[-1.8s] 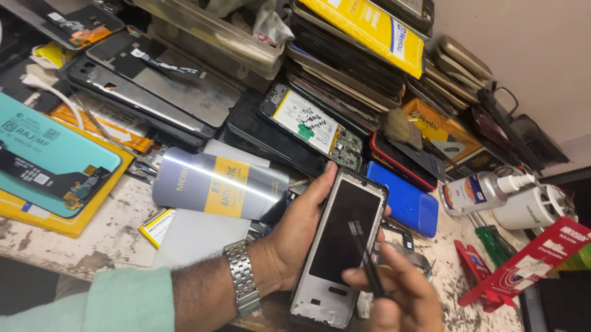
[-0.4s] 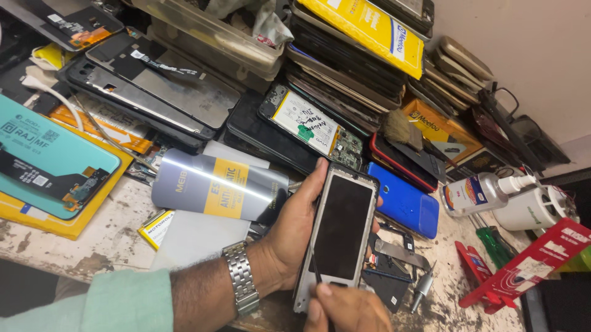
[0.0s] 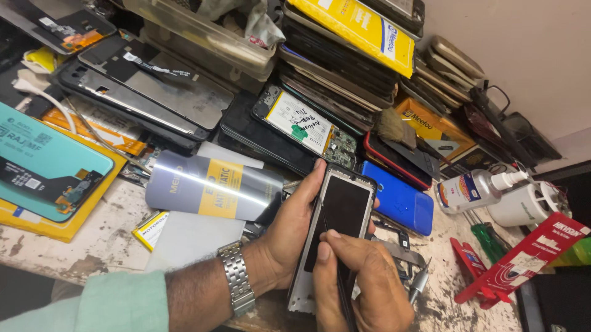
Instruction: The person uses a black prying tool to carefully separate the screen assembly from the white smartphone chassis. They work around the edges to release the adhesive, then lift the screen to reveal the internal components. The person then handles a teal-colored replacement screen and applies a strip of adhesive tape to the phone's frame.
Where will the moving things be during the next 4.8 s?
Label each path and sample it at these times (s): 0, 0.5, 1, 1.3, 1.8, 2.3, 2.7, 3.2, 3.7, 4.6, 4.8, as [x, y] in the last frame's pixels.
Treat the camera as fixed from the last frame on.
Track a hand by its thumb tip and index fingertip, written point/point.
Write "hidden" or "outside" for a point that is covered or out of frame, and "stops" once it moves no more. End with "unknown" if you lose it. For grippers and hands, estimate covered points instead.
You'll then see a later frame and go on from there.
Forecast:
white smartphone chassis: [331, 238] [328, 240] [327, 243] [335, 235] [340, 226] [347, 229] [345, 225] [333, 221] [330, 224] [341, 241] [335, 225]
black tweezers (prying tool): [338, 272] [352, 257] [361, 259] [330, 302] outside [320, 329] [359, 328] [358, 310] [367, 300] [429, 224] [398, 277]
left hand: [317, 159]/[367, 204] [318, 161]/[371, 200] [319, 163]/[369, 202] [315, 155]/[374, 196] [313, 146]/[381, 186] [318, 155]/[384, 193] [313, 157]/[376, 184] [305, 156]/[360, 177] [296, 149]/[350, 181] [323, 164]/[379, 197] [299, 157]/[361, 184]
right hand: [325, 241]/[333, 237] [336, 228]/[345, 222] [340, 213]/[350, 208] [333, 285]/[341, 282] outside [354, 329]/[357, 331] [373, 327]/[379, 327] [372, 319]/[378, 319] [370, 265]/[375, 261] [389, 207]/[414, 189] [358, 268]/[398, 238]

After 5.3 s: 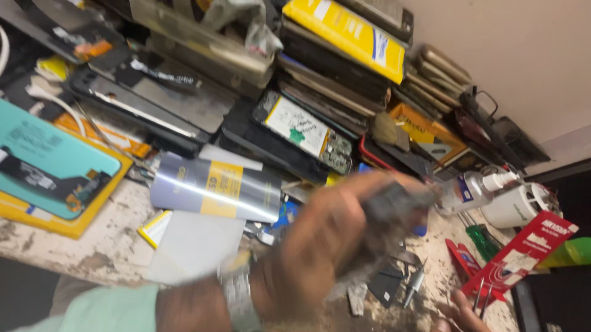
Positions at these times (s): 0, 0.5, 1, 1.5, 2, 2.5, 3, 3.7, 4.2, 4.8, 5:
white smartphone chassis: [383, 226] [341, 206] [333, 211] [335, 213] [333, 213] [359, 231] [339, 223] [336, 213] [330, 204] [335, 205] [342, 206]
black tweezers (prying tool): [481, 301] [443, 281] [417, 281] stops
left hand: [338, 198]/[420, 208] [303, 125]/[373, 159] [298, 137]/[362, 164] [302, 143]/[359, 169] [299, 134]/[360, 163] [334, 163]/[380, 191] [309, 143]/[369, 179] [299, 134]/[362, 165] [281, 131]/[347, 153] [286, 130]/[359, 151] [295, 132]/[366, 159]
right hand: [444, 302]/[459, 293] [443, 302]/[431, 279] [473, 295]/[480, 289] [315, 290]/[346, 259] [374, 276]/[370, 235] [351, 278]/[346, 236] [380, 278]/[348, 260] [352, 298]/[347, 283] [354, 310]/[353, 304] [370, 293]/[369, 284] [365, 286]/[369, 281]

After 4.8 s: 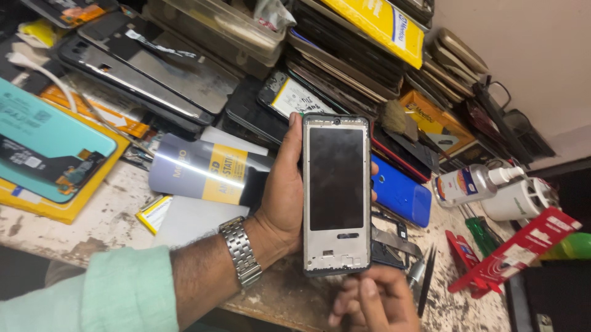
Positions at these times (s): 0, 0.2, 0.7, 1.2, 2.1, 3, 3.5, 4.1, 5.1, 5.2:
white smartphone chassis: [337, 194] [345, 195] [340, 176] [329, 169] [345, 184] [348, 195] [346, 196] [346, 216] [300, 168] [295, 197]
left hand: [292, 113]/[367, 139] [302, 116]/[375, 148] [285, 124]/[353, 127] [265, 113]/[358, 134] [303, 120]/[375, 161] [324, 133]/[370, 149] [322, 129]/[376, 170] [345, 142]/[392, 175] [283, 112]/[325, 137] [271, 154]/[312, 161]
right hand: [366, 281]/[366, 272] [363, 274]/[366, 269] [358, 245]/[382, 253] [330, 253]/[354, 246] [333, 255]/[359, 228] [319, 262]/[352, 226] [321, 282]/[325, 260] [368, 216]/[377, 176] [329, 260]/[374, 213] [294, 263]/[336, 203]

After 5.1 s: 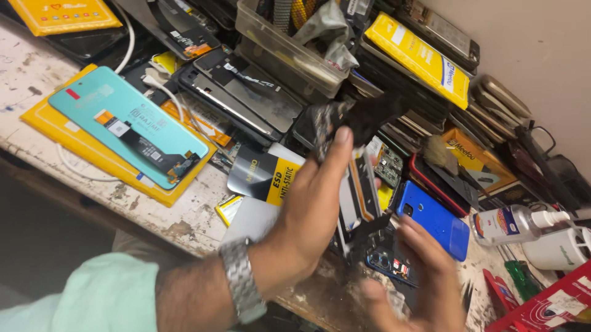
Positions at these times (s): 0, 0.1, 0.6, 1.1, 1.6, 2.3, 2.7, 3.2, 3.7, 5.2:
white smartphone chassis: [351, 184] [342, 211] [316, 256] stops
teal replacement screen: [129, 127] [129, 127] [129, 127] [164, 138] [143, 114] [369, 228] [336, 256] [339, 286] [336, 288] [328, 267]
left hand: [339, 135]/[371, 161] [325, 170]/[356, 182] [213, 192]/[209, 135] [98, 141]/[155, 90] [87, 123]/[126, 55] [376, 151]/[370, 108] [312, 168]/[376, 197] [352, 198]/[389, 232] [357, 206]/[378, 227] [348, 175]/[381, 247]
right hand: [363, 278]/[411, 237] [330, 276]/[376, 223] [363, 257]/[355, 243] [373, 265]/[365, 251] [393, 243]/[393, 223] [383, 259]/[371, 246] [384, 248]/[407, 238] [364, 251]/[373, 228] [361, 258]/[370, 233] [384, 257]/[398, 259]

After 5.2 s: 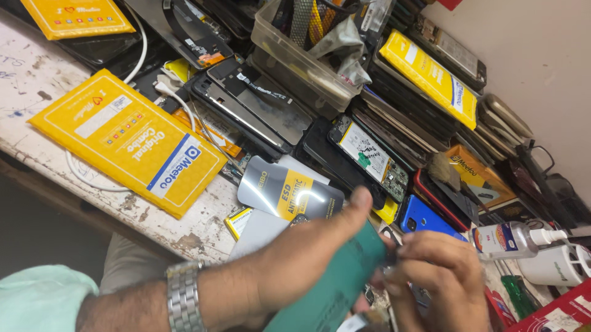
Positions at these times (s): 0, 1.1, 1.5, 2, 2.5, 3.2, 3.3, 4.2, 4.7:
teal replacement screen: [332, 281] [405, 153] [386, 168] [420, 284] [399, 313] [395, 314] [393, 315] [389, 309] [395, 314]
small blue tape strip: hidden hidden hidden [521, 249] hidden hidden hidden [432, 284] [431, 279]
left hand: [359, 191]/[387, 262] [425, 232]/[429, 121] [435, 205]/[399, 72] [429, 325]/[402, 228] [422, 276]/[424, 270] [421, 271]/[432, 261] [420, 271]/[430, 264] [415, 268]/[426, 255] [411, 274]/[423, 270]
right hand: [388, 271]/[402, 275] [502, 305]/[543, 299] [446, 311]/[452, 291] [469, 305]/[461, 271] [434, 311]/[449, 278] [431, 273]/[451, 259] [432, 274]/[447, 261] [430, 292]/[441, 292] [457, 288]/[488, 273]

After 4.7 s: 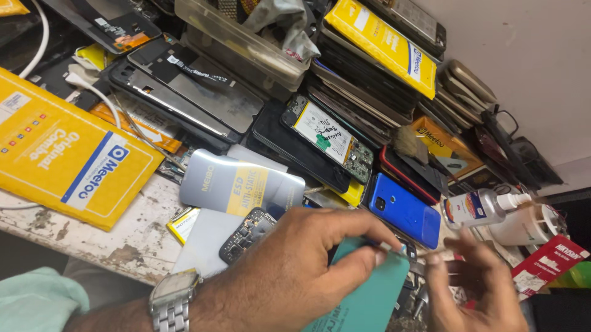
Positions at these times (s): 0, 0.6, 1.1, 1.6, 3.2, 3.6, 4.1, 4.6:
white smartphone chassis: [249, 236] [249, 236] [249, 236] [249, 236] [249, 236] [281, 268] [282, 271] [308, 248]
teal replacement screen: [368, 297] outside outside outside [74, 130] [61, 136] stops
left hand: [374, 259]/[389, 252] outside/[345, 325] outside outside outside outside [248, 204]/[248, 186] [267, 158]/[331, 179]
right hand: [431, 260]/[460, 243] outside outside outside unknown

